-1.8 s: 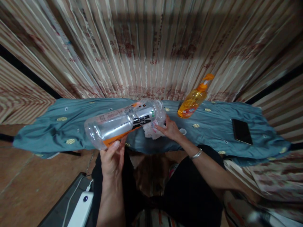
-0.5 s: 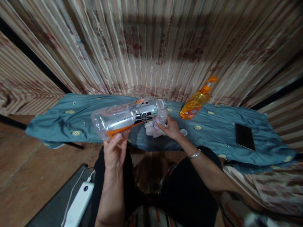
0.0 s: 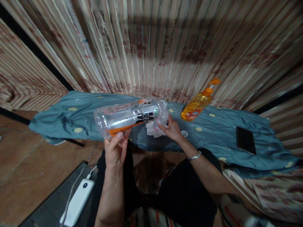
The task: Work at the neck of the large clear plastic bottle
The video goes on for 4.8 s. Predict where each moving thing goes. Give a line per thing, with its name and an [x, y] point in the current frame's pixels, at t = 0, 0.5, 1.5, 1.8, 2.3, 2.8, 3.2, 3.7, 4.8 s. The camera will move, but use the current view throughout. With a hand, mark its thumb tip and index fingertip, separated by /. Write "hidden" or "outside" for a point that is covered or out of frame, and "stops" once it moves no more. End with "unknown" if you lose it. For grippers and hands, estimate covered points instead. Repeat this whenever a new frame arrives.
left hand: [124, 131]/[114, 126] [124, 131]/[114, 124] [124, 131]/[114, 123] [124, 130]/[116, 123] [124, 130]/[114, 122] [124, 131]/[113, 122] [125, 130]/[116, 122] [124, 130]/[116, 125] [125, 128]/[115, 117]

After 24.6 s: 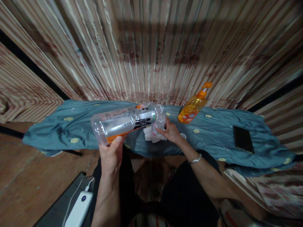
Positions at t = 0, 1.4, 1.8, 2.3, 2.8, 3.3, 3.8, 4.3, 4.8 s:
left hand: [123, 135]/[107, 118] [121, 136]/[108, 122] [120, 136]/[106, 121] [120, 136]/[109, 123] [122, 136]/[109, 123] [123, 136]/[109, 124] [122, 135]/[113, 125] [120, 134]/[113, 126] [119, 136]/[114, 130]

